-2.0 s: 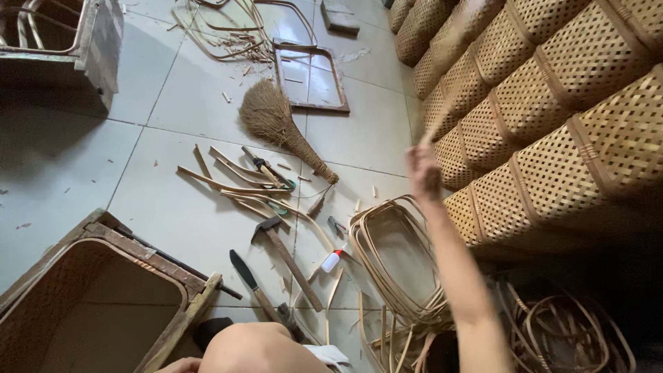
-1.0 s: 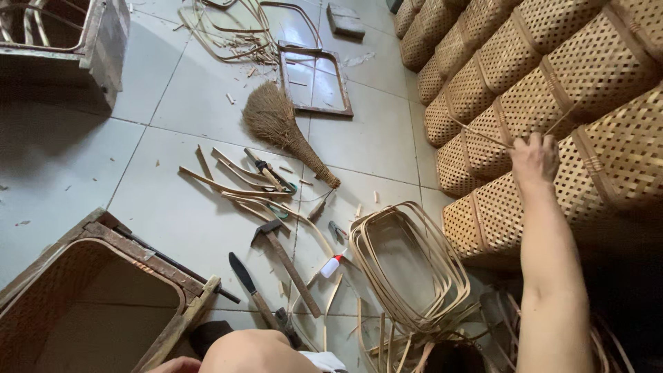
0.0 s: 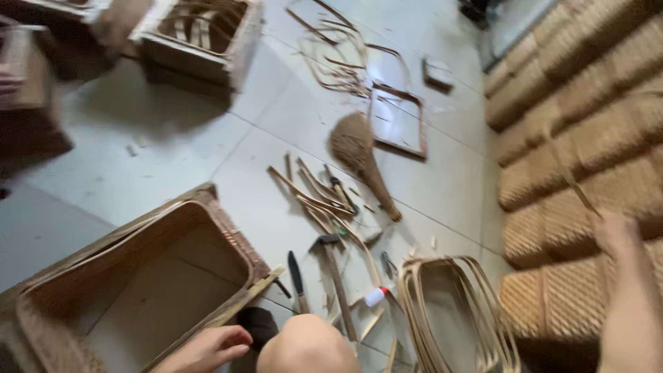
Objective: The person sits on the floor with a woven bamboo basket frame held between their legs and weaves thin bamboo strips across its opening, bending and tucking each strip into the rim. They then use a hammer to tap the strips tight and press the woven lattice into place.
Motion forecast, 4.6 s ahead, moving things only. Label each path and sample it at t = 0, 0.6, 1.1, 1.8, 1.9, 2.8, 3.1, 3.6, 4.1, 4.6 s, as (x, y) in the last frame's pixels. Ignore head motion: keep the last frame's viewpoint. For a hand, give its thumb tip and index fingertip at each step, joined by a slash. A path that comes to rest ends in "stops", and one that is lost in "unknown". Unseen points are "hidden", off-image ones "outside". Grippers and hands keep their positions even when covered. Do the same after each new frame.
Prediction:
thin bamboo strip bent into a rectangular hoop: (575, 181) hidden hidden (221, 181) (207, 190) (200, 203) (206, 189) (213, 197) (237, 211) (209, 239)
left hand: (245, 350)/(248, 344) (250, 323)/(254, 317) (247, 318)/(250, 313) (219, 279)/(221, 265) (207, 269)/(213, 270) (203, 276)/(209, 281) (205, 275)/(208, 282) (207, 278)/(210, 284) (185, 274)/(187, 282) (106, 303)/(98, 288)
right hand: (580, 196)/(591, 201) (298, 317)/(294, 306) (285, 307)/(281, 298) (271, 274)/(269, 265) (253, 279)/(250, 270) (245, 284)/(242, 276) (252, 283)/(249, 274) (252, 285)/(249, 276) (269, 265)/(260, 252) (257, 300)/(234, 293)

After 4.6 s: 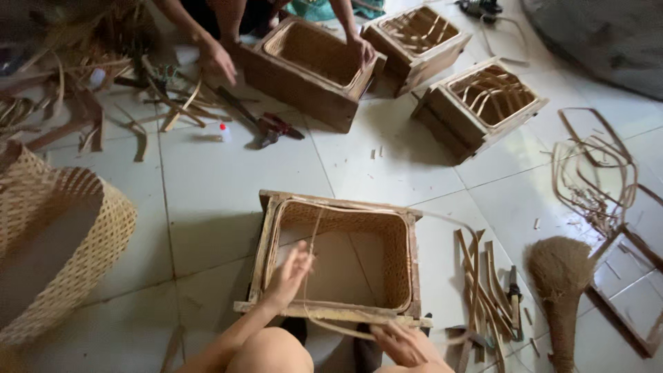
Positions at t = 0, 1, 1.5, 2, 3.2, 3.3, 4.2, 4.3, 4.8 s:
thin bamboo strip bent into a rectangular hoop: (392, 271) (348, 249) (345, 253) (341, 257) stops
left hand: (308, 259)/(308, 244) (287, 318)/(280, 296) (289, 327)/(278, 303) (286, 331)/(276, 308) (289, 332)/(275, 310) (289, 333)/(275, 310) (288, 336)/(277, 313) (289, 332)/(278, 309) (296, 322)/(285, 299)
right hand: (387, 352)/(376, 328) (335, 307)/(325, 297) (326, 309)/(318, 305) (405, 235)/(413, 238) (401, 345)/(396, 316) (401, 344)/(396, 317) (358, 316)/(357, 313) (367, 325)/(366, 310) (398, 334)/(395, 309)

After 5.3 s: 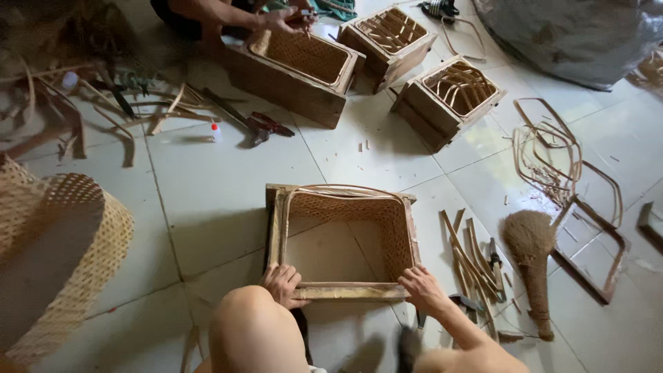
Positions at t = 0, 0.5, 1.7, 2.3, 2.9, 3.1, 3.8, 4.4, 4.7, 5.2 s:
thin bamboo strip bent into a rectangular hoop: (347, 236) (347, 239) (350, 240) (348, 240) (348, 245) (346, 245) (348, 244) (348, 243) (346, 245) (344, 251)
left hand: (315, 301)/(303, 280) (314, 303)/(301, 282) (314, 312)/(301, 291) (291, 219)/(279, 219) (294, 217)/(280, 219) (292, 218)/(279, 222) (290, 221)/(279, 223) (290, 201)/(290, 197) (291, 204)/(294, 199) (345, 226)/(349, 217)
right hand: (404, 300)/(397, 278) (400, 280)/(404, 279) (407, 233)/(399, 219) (345, 203)/(339, 197) (348, 224)/(341, 218) (347, 225)/(341, 220) (344, 229)/(340, 225) (342, 225)/(338, 221) (342, 224)/(336, 219) (393, 228)/(397, 217)

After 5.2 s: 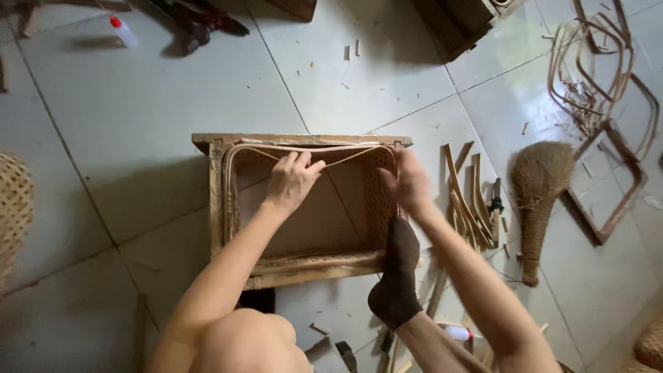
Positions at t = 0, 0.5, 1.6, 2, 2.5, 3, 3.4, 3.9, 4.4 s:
left hand: (316, 173)/(320, 161) (325, 175)/(322, 167) (322, 177)/(318, 177) (325, 180)/(321, 176) (322, 179)/(323, 152) (341, 181)/(318, 134) (339, 183)/(317, 138) (337, 183)/(316, 141) (334, 179)/(312, 147)
right hand: (378, 176)/(384, 162) (387, 205)/(407, 185) (394, 186)/(398, 186) (428, 216)/(440, 217) (391, 277)/(386, 255) (305, 281)/(310, 267) (298, 283)/(307, 270) (295, 272)/(303, 263) (289, 267)/(299, 256)

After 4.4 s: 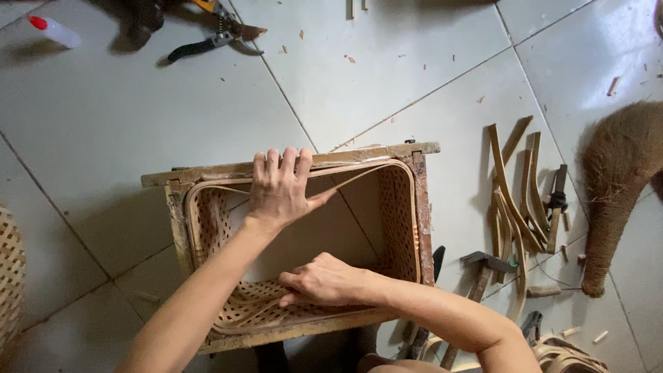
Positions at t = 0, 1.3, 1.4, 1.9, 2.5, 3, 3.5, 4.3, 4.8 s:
thin bamboo strip bent into a rectangular hoop: (306, 240) (301, 235) (296, 237) (298, 234) (324, 218) (325, 216) (323, 214) (323, 216) (322, 220)
left hand: (333, 191)/(301, 153) (328, 243)/(320, 211) (328, 283)/(329, 262) (335, 289)/(332, 281) (339, 302)/(340, 258) (281, 293)/(277, 285) (250, 277)/(243, 277) (338, 297)/(338, 266) (340, 302)/(337, 271)
right hand: (283, 304)/(297, 284) (365, 286)/(361, 273) (406, 285)/(410, 280) (403, 280)/(416, 271) (302, 233)/(301, 224) (263, 245)/(272, 239) (297, 279)/(286, 272) (210, 234)/(229, 229) (212, 241)/(227, 241)

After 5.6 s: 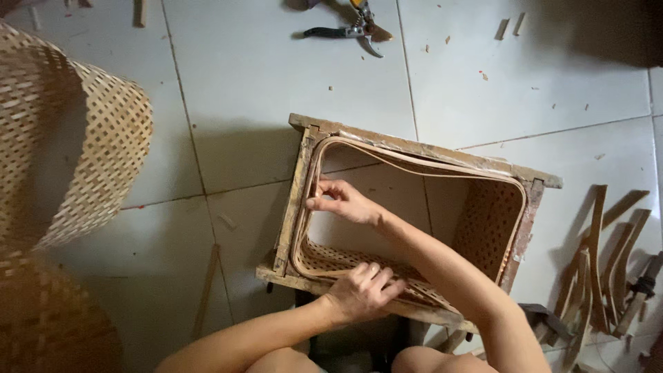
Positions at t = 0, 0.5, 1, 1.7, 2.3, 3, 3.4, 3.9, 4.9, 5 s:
thin bamboo strip bent into a rectangular hoop: (407, 223) (408, 222) (408, 222) (408, 220) (406, 224) (404, 225) (400, 231) (383, 226) (361, 184) (361, 184)
left hand: (388, 298)/(396, 281) (389, 300)/(398, 279) (385, 293)/(396, 278) (383, 296)/(396, 281) (381, 299)/(390, 290) (381, 304)/(393, 285) (444, 197)/(430, 149) (428, 199)/(425, 149) (336, 290)/(371, 266) (364, 297)/(385, 271)
right hand: (308, 205)/(320, 208) (308, 203)/(317, 208) (308, 201)/(314, 206) (308, 201)/(310, 205) (309, 205)/(315, 209) (306, 203)/(313, 218) (394, 232)/(397, 223) (532, 324)/(546, 314) (547, 353)/(559, 350) (579, 356)/(594, 356)

